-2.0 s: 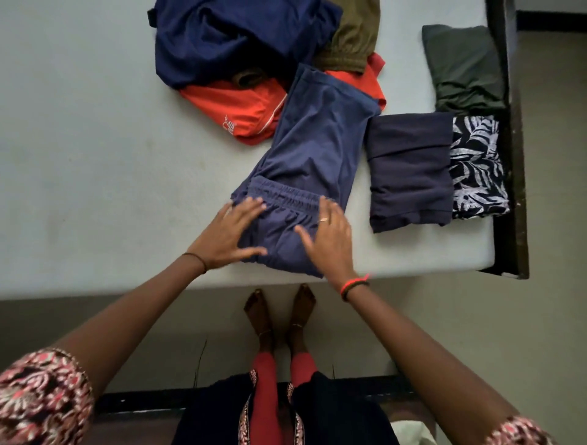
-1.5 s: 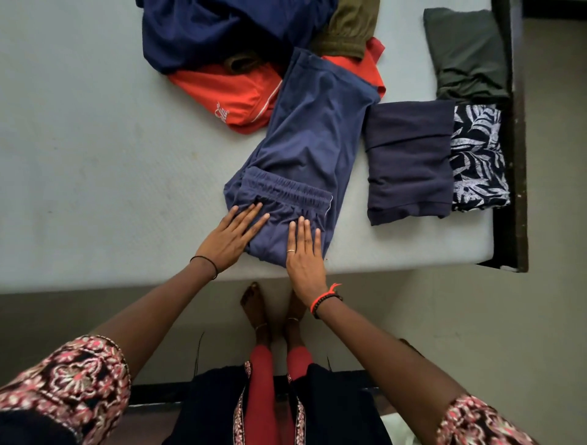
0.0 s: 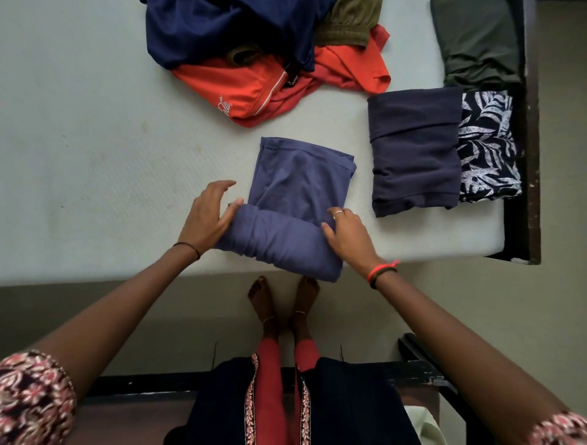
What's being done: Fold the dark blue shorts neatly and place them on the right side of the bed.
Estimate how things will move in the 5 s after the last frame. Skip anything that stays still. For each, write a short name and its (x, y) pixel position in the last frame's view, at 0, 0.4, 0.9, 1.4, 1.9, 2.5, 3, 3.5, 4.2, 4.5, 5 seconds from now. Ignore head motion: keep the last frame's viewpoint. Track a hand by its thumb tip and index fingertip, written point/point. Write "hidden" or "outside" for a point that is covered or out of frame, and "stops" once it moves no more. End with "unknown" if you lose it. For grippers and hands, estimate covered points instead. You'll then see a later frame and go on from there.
slate blue shorts: (289, 211) (292, 205) (296, 186) (299, 174) (300, 174) (299, 177) (308, 184) (429, 138) (435, 136) (434, 141) (436, 126)
left hand: (241, 200)/(232, 182) (240, 245)/(258, 226) (252, 154)/(258, 139) (274, 177)/(278, 153) (292, 201)/(288, 180) (278, 186)/(275, 199) (288, 166)/(289, 170) (419, 109)/(395, 102) (436, 184)/(436, 167) (435, 185)/(443, 173) (406, 163)/(412, 162)
right hand: (324, 225)/(331, 213) (319, 271)/(306, 240) (338, 189)/(329, 175) (320, 183)/(325, 156) (308, 212)/(319, 176) (316, 178)/(331, 139) (319, 193)/(325, 191) (436, 161)/(438, 152) (457, 93)/(472, 80) (438, 81)/(453, 76) (462, 55)/(467, 66)

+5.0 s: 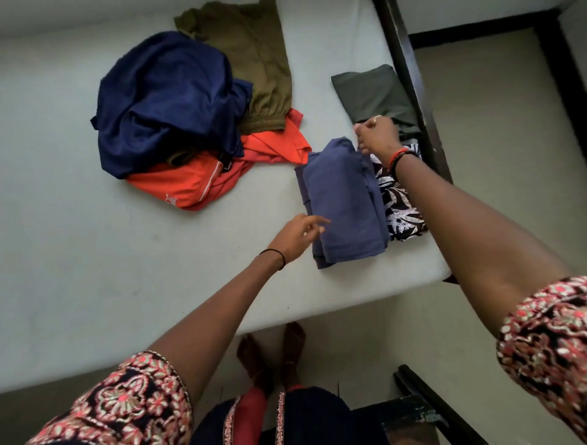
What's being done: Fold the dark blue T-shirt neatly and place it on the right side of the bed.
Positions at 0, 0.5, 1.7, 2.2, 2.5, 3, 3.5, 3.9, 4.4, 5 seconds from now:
navy blue T-shirt: (170, 103) (170, 103) (161, 91) (198, 8) outside hidden hidden hidden hidden hidden
left hand: (320, 228)/(329, 224) (183, 175)/(192, 177) (181, 116)/(175, 93) outside outside unknown
right hand: (352, 130)/(358, 138) (300, 136)/(293, 142) (201, 104)/(199, 107) outside unknown

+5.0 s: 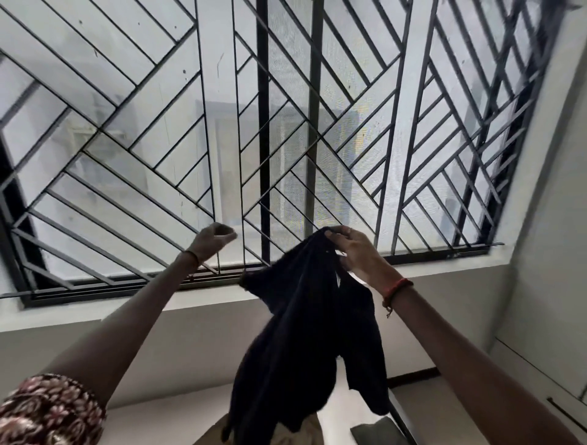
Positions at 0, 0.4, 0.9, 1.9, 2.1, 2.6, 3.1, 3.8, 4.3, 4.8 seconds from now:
navy blue T-shirt: (307, 335) (324, 341) (322, 324) (310, 317) (320, 310) (313, 348) (303, 336) (296, 329) (277, 289) (271, 277)
left hand: (234, 236)/(232, 236) (309, 252)/(306, 248) (326, 230)/(322, 231) (264, 212)/(266, 213) (260, 203)/(265, 208) (299, 246)/(296, 250) (298, 245)/(294, 240) (308, 233)/(312, 233) (285, 194)/(284, 193) (273, 180)/(276, 179)
right hand: (325, 233)/(323, 231) (310, 236)/(307, 235) (337, 223)/(335, 221) (360, 236)/(368, 235) (376, 223)/(361, 223) (310, 247)/(319, 253) (303, 238)/(300, 241) (312, 224)/(304, 220) (319, 283)/(317, 259) (312, 295)/(313, 307)

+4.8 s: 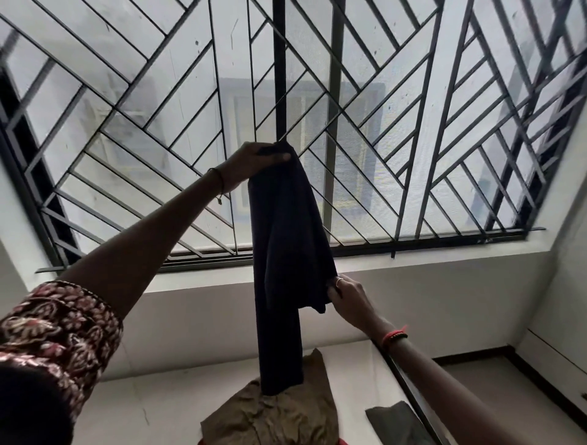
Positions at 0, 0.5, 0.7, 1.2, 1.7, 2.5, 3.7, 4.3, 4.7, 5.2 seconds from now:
navy blue T-shirt: (284, 261) (266, 287) (253, 296) (236, 327) (158, 348) (75, 320) outside outside outside outside
left hand: (286, 157)/(290, 156) (247, 177)/(246, 174) (225, 205)/(225, 201) (177, 271)/(184, 267) (72, 290)/(99, 287) (3, 304)/(7, 298) outside outside outside outside
right hand: (327, 282)/(329, 293) (338, 288)/(340, 296) (349, 281)/(340, 277) (324, 285)/(318, 282) (268, 269)/(259, 270) (165, 294)/(167, 290) outside outside outside outside

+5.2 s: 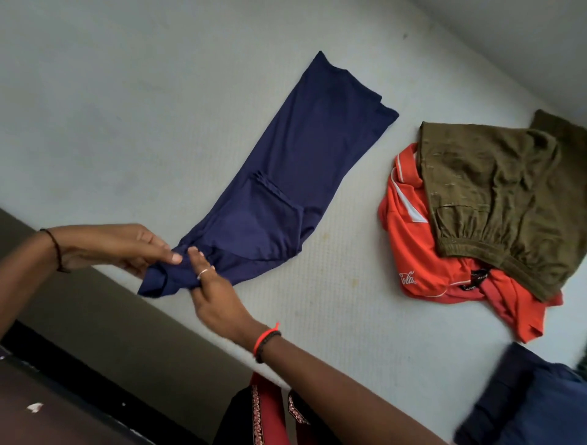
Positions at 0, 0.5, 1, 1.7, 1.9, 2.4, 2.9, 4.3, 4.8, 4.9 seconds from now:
navy blue T-shirt: (284, 179) (299, 163) (302, 161) (295, 182) (277, 230) (283, 217) (284, 207) (285, 197) (294, 206) (302, 216)
left hand: (190, 265)/(165, 276) (228, 177)/(235, 168) (212, 224)/(246, 204) (227, 261)/(243, 232) (216, 319)/(224, 301) (250, 223)/(249, 223) (246, 272)/(266, 237) (262, 221)/(268, 233) (297, 199)/(293, 196) (310, 210)/(312, 205)
right hand: (197, 283)/(196, 246) (276, 197)/(282, 198) (282, 213)/(311, 189) (260, 288)/(259, 265) (257, 342)/(249, 302) (305, 234)/(298, 228) (280, 280)/(280, 241) (306, 196)/(329, 184) (311, 214)/(324, 213) (320, 231)/(321, 228)

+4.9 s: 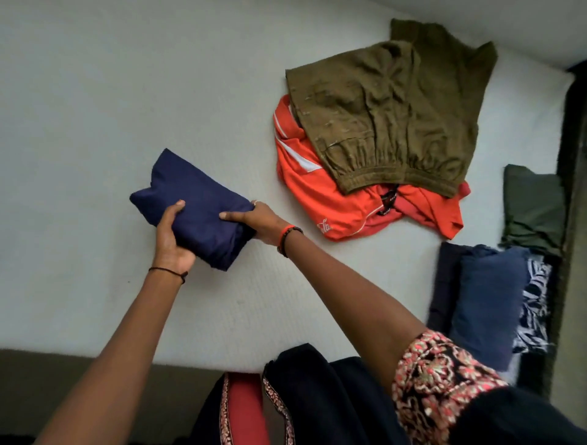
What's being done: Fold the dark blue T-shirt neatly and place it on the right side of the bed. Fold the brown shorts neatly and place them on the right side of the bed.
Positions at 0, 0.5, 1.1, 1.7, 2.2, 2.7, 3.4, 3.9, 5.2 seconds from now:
navy blue T-shirt: (194, 209) (339, 276) (406, 285) (398, 295) (410, 295) (410, 295) (410, 295) hidden hidden
olive brown shorts: (394, 110) (394, 110) (394, 110) (394, 110) (394, 110) (397, 104) (463, 77) outside hidden
left hand: (190, 202)/(197, 195) (338, 270)/(352, 266) (407, 280)/(400, 261) (389, 316)/(376, 288) (370, 246)/(372, 248) (354, 165)/(360, 157) (390, 78)/(402, 64) unknown
right hand: (218, 217)/(226, 213) (350, 300)/(340, 287) (409, 315)/(408, 307) (409, 327)/(404, 330) (434, 300)/(434, 305) (443, 188)/(445, 164) (557, 153)/(550, 135) unknown

